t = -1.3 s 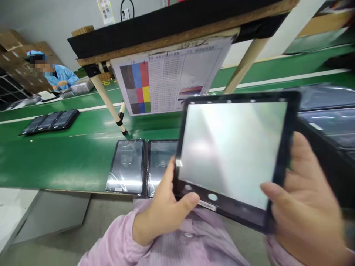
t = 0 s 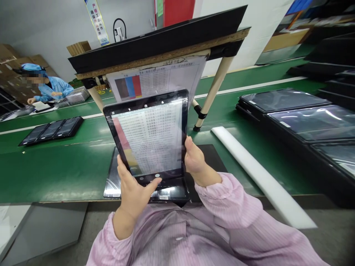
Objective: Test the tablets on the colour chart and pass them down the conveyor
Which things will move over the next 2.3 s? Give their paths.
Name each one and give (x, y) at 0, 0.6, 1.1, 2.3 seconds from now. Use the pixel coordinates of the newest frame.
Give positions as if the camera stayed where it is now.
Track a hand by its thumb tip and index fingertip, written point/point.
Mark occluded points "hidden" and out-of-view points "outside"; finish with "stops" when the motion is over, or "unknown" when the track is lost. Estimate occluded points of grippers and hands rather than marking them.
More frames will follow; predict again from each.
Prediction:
black tablet: (150, 139) (156, 152) (209, 163) (201, 160)
left hand: (158, 176)/(116, 156) (128, 165)/(124, 152) (184, 163)/(177, 153) (128, 170)/(127, 164)
right hand: (187, 135)/(164, 131) (211, 142)/(197, 111) unknown

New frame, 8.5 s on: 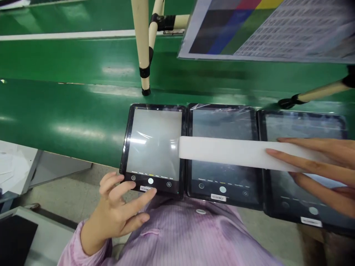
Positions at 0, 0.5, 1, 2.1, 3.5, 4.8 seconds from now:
long white foam strip: hidden hidden (274, 157) outside outside outside
left hand: (143, 211)/(151, 193) (112, 208)/(127, 182) (159, 217)/(173, 197) (314, 249)/(320, 230) (256, 230)/(252, 206) (151, 200)/(149, 178)

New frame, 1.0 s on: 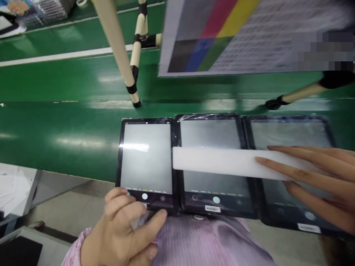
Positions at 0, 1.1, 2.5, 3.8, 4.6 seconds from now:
black tablet: (146, 163) (146, 163) (146, 163) (146, 163) (148, 192)
long white foam strip: (261, 164) outside outside outside outside
left hand: (147, 242)/(163, 218) (303, 264)/(308, 242) (249, 245)/(245, 218) (145, 219)/(142, 195) (110, 194)/(110, 172)
right hand: (293, 179)/(266, 159) outside outside outside outside/(312, 248)

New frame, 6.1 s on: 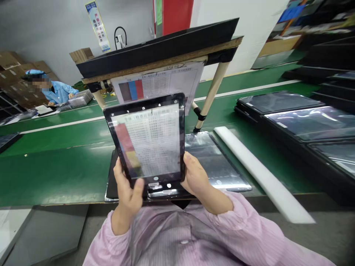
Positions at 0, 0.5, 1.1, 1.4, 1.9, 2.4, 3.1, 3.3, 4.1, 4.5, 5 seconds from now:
black tablet: (149, 142) (148, 160) (121, 176) (116, 176) stops
black tablet: (166, 189) (166, 189) (166, 189) (165, 163) (170, 180) (167, 160) (157, 146) (158, 146) (173, 158) (181, 160) (172, 166)
left hand: (139, 176)/(118, 157) (123, 175)/(116, 161) (101, 180)/(100, 171) (102, 180)/(100, 176) (149, 205)/(161, 201) (133, 186)/(138, 171) (159, 180)/(122, 160) (159, 179)/(122, 161) (131, 177)/(127, 165) (137, 178)/(133, 167) (149, 171)/(146, 164)
right hand: (183, 151)/(168, 153) (180, 144)/(180, 109) (170, 132)/(170, 136) (165, 129)/(169, 137) (175, 143)/(178, 132) (200, 125)/(182, 117) (197, 121)/(177, 134) (196, 121)/(173, 131) (205, 141)/(193, 108) (209, 136)/(198, 114) (210, 133)/(203, 137)

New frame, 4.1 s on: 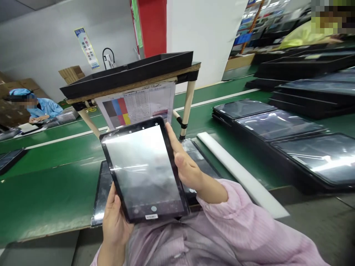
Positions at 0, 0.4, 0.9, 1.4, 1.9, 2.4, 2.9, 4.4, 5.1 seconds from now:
black tablet: (144, 171) (151, 175) (154, 181) (155, 181) (155, 174) stops
black tablet: (200, 163) (200, 163) (196, 172) (214, 182) (184, 168) (142, 155) (140, 156) (164, 177) (193, 174)
left hand: (117, 192)/(113, 180) (124, 192)/(120, 181) (137, 184)/(135, 176) (139, 186)/(130, 174) (151, 189)/(150, 172) (138, 196)/(111, 179) (143, 192)/(109, 181) (143, 184)/(137, 173) (199, 196)/(193, 173)
right hand: (174, 152)/(165, 123) (182, 146)/(174, 125) (192, 140)/(187, 144) (207, 145)/(209, 133) (194, 130)/(199, 118) (164, 130)/(149, 131) (164, 134)/(150, 138) (210, 147)/(194, 126) (208, 138)/(198, 136)

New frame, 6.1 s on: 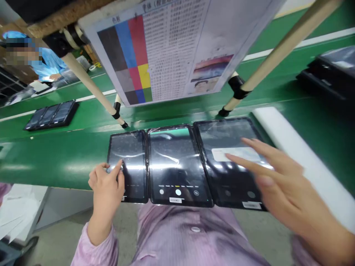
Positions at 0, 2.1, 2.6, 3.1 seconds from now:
black tray: (53, 123) (53, 123) (57, 128) (61, 134)
black tablet: (35, 119) (35, 119) (46, 121) (57, 122)
black tablet: (49, 115) (49, 115) (50, 119) (50, 124)
black tablet: (65, 112) (65, 112) (61, 119) (56, 127)
left hand: (115, 171)/(119, 162) (80, 116)/(83, 117) unknown

